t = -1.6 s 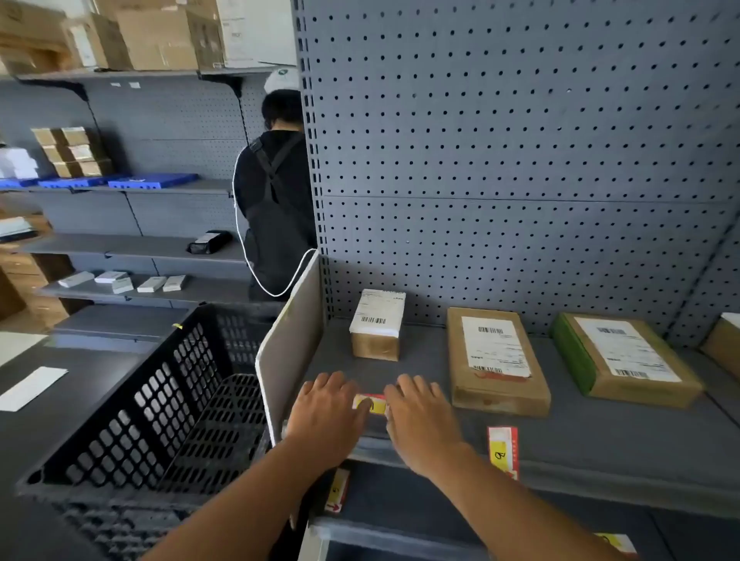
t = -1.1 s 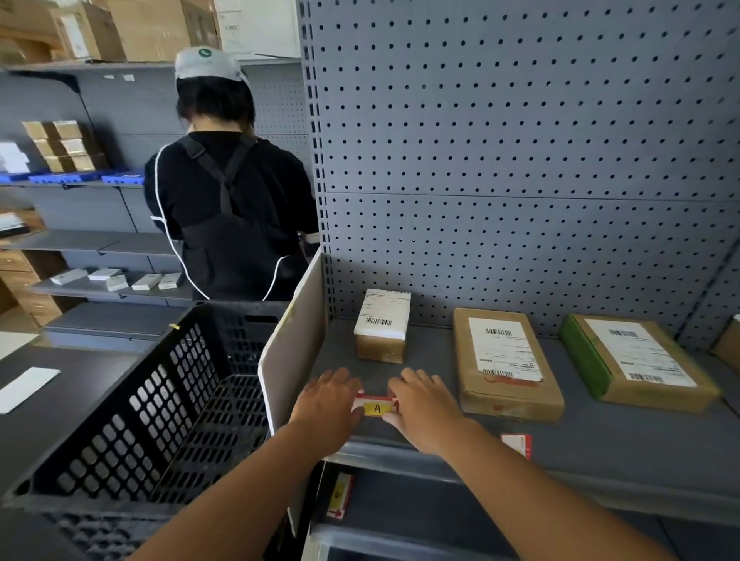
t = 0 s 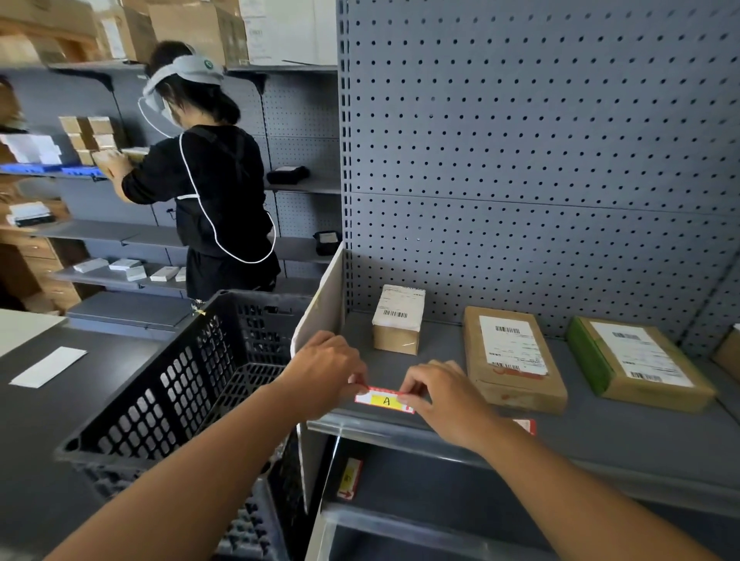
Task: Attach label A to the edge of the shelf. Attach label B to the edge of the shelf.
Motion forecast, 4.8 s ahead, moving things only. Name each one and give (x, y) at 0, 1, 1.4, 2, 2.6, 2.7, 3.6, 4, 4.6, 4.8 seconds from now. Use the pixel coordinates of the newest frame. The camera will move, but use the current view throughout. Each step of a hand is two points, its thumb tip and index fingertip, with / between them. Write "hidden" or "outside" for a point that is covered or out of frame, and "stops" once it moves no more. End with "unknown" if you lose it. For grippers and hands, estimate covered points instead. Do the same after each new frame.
red and yellow label A: (385, 400) (377, 420) (373, 424) (380, 423) (352, 418) stops
red and yellow label B: (525, 427) (525, 427) (525, 427) (525, 427) (525, 427) (525, 427) (527, 455) (528, 414) (540, 438) (534, 444)
left hand: (370, 388)/(364, 384) (348, 423)/(343, 419) (344, 425)/(341, 420) (346, 422)/(339, 419) (405, 418)/(397, 415) (441, 416)/(432, 408) (538, 428)/(533, 426) (522, 406)/(512, 402) (522, 432)/(524, 426) (517, 438)/(517, 434)
right hand: (397, 394)/(402, 396) (387, 417)/(396, 423) (386, 422)/(392, 424) (393, 423)/(394, 421) (458, 438)/(453, 411) (493, 434)/(490, 410) (530, 446)/(538, 444) (535, 410)/(535, 407) (555, 427)/(549, 427) (548, 433)/(546, 436)

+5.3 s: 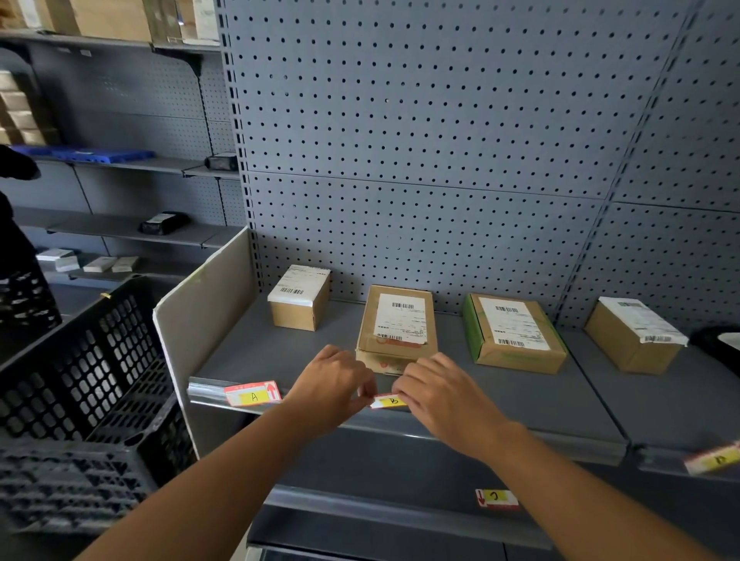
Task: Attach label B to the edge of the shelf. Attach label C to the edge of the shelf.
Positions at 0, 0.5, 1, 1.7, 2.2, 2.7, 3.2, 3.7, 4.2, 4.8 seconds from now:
red and yellow label B: (390, 401) (384, 400) (378, 406) (384, 401) (376, 410) (385, 402) (384, 413) stops
left hand: (372, 395)/(371, 395) (369, 398)/(368, 397) (365, 403)/(364, 402) (362, 393)/(361, 391) (359, 395)/(360, 394) (367, 393)/(367, 393) (370, 403)/(367, 403) (364, 410)/(365, 410) (420, 497)/(426, 483) (517, 509)/(516, 494)
right hand: (402, 394)/(399, 395) (395, 391)/(394, 391) (385, 396)/(387, 397) (400, 396)/(406, 398) (404, 445)/(414, 432) (416, 438)/(408, 419) (410, 444)/(408, 424) (419, 437)/(414, 409) (476, 534)/(469, 496) (588, 544)/(582, 510)

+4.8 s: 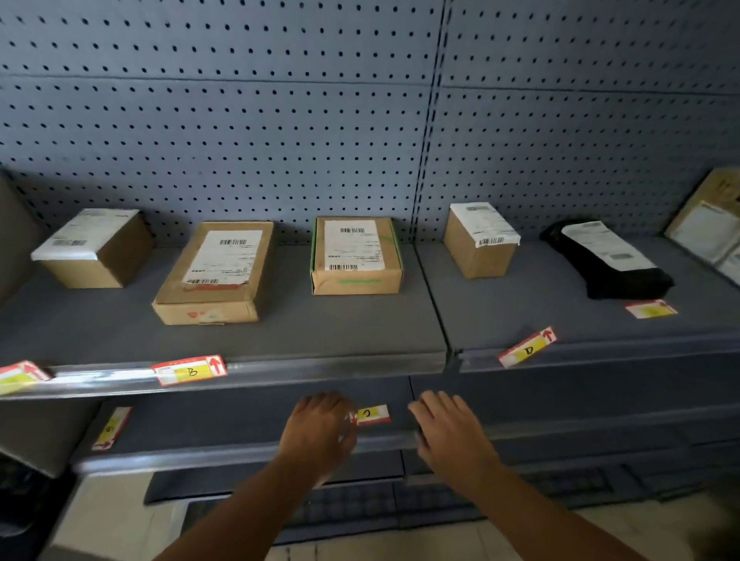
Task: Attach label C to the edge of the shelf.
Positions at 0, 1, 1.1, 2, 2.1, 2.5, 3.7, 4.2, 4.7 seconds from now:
red and yellow label C: (370, 414) (367, 411) (367, 409) (367, 418) (368, 422) (375, 474) (365, 351) (363, 350) (360, 355)
left hand: (353, 431)/(356, 416) (361, 407)/(347, 400) (357, 405)/(343, 404) (339, 413)/(345, 405) (344, 418)/(347, 411) (354, 475)/(352, 475) (344, 345)/(345, 347) (343, 346)/(344, 347) (341, 350)/(342, 353)
right hand: (422, 445)/(419, 416) (376, 414)/(381, 409) (372, 416)/(379, 410) (382, 412)/(385, 415) (383, 418)/(387, 420) (392, 469)/(403, 471) (383, 342)/(391, 345) (394, 370)/(389, 362) (392, 380)/(383, 366)

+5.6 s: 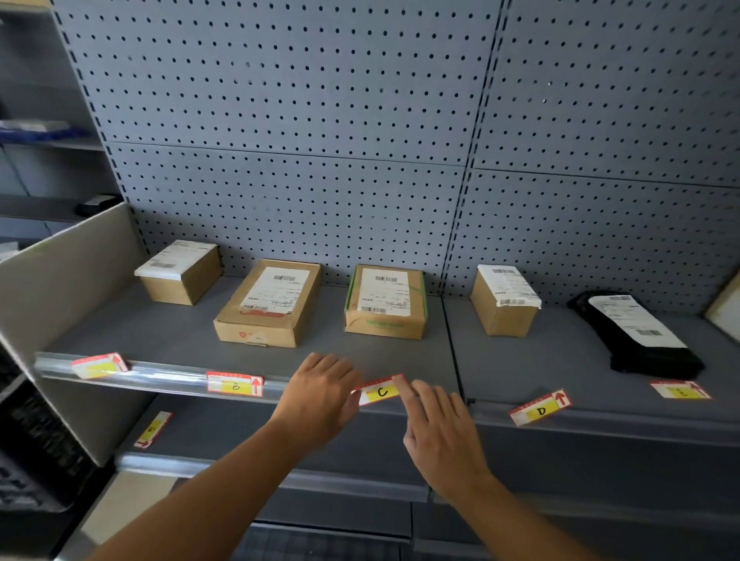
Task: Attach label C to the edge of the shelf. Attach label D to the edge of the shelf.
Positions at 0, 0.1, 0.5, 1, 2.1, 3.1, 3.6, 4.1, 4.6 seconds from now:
red and yellow label D: (540, 407) (540, 407) (540, 407) (540, 407) (555, 401) (546, 411) (551, 406) (544, 393) (546, 392)
left hand: (360, 393)/(360, 384) (363, 391)/(366, 377) (374, 397)/(376, 378) (526, 402)/(521, 393) (563, 391)/(544, 390) (537, 406)/(531, 404) (541, 400)/(534, 399) (535, 392)/(525, 390) (539, 397)/(527, 393)
right hand: (414, 430)/(405, 377) (410, 430)/(403, 374) (420, 420)/(413, 371) (552, 400)/(545, 375) (567, 407)/(584, 405) (560, 434)/(580, 412) (565, 435)/(565, 427) (558, 431)/(559, 407) (571, 431)/(561, 409)

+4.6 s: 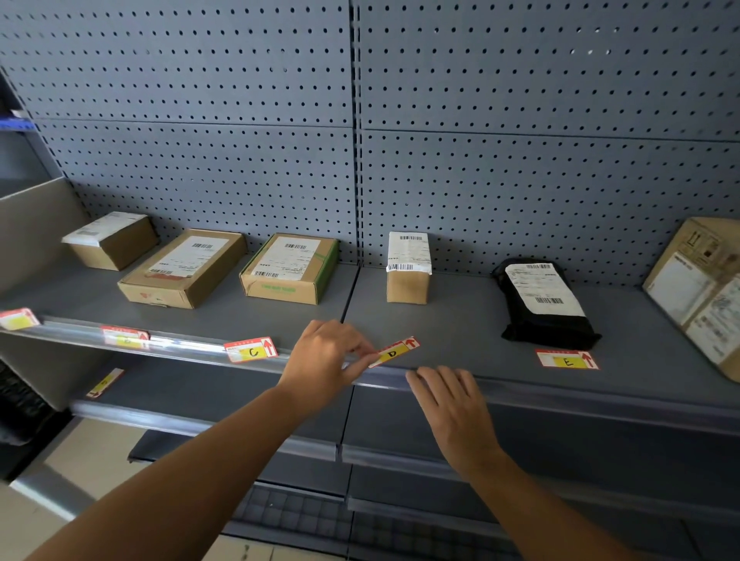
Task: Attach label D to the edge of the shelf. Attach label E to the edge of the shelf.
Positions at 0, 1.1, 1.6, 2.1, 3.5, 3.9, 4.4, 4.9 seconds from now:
red and yellow label D: (392, 352) (402, 373) (403, 378) (404, 381) (394, 377) stops
red and yellow label E: (567, 360) (567, 360) (567, 360) (567, 360) (576, 362) (572, 365) (603, 377) (571, 385)
left hand: (378, 356)/(372, 352) (386, 370)/(387, 372) (381, 372)/(385, 370) (380, 372)/(383, 368) (564, 363)/(557, 350) (559, 371)/(556, 351) (591, 373)/(587, 367) (566, 379)/(564, 378)
right hand: (432, 393)/(419, 371) (424, 407)/(418, 382) (428, 408)/(424, 375) (427, 408)/(425, 371) (578, 363)/(575, 342) (580, 370)/(579, 352) (613, 378)/(628, 366) (584, 409)/(586, 395)

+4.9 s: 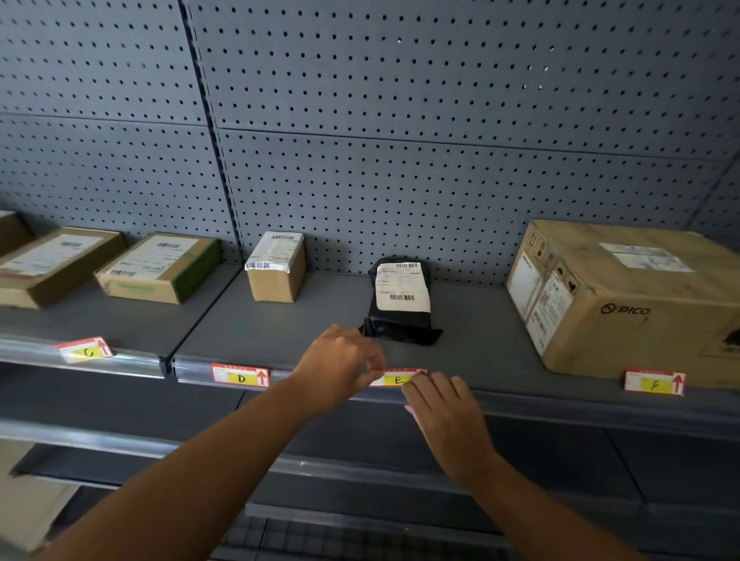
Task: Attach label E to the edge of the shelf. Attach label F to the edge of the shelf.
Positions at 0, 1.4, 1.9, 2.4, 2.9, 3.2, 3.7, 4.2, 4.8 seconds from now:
red and yellow label F: (654, 382) (654, 382) (654, 382) (654, 382) (663, 385) (677, 381) (669, 405) (663, 404) (670, 415)
left hand: (382, 372)/(381, 371) (367, 385)/(369, 383) (406, 377)/(399, 373) (627, 386)/(620, 375) (652, 388)/(645, 378) (665, 385)/(667, 373) (670, 403)/(667, 397) (668, 399)/(667, 396) (656, 415)/(660, 414)
right hand: (414, 401)/(412, 387) (418, 415)/(411, 380) (458, 404)/(454, 370) (677, 399)/(671, 372) (695, 396)/(685, 381) (698, 399)/(692, 376) (677, 450)/(689, 421) (668, 434)/(678, 415) (693, 434)/(696, 415)

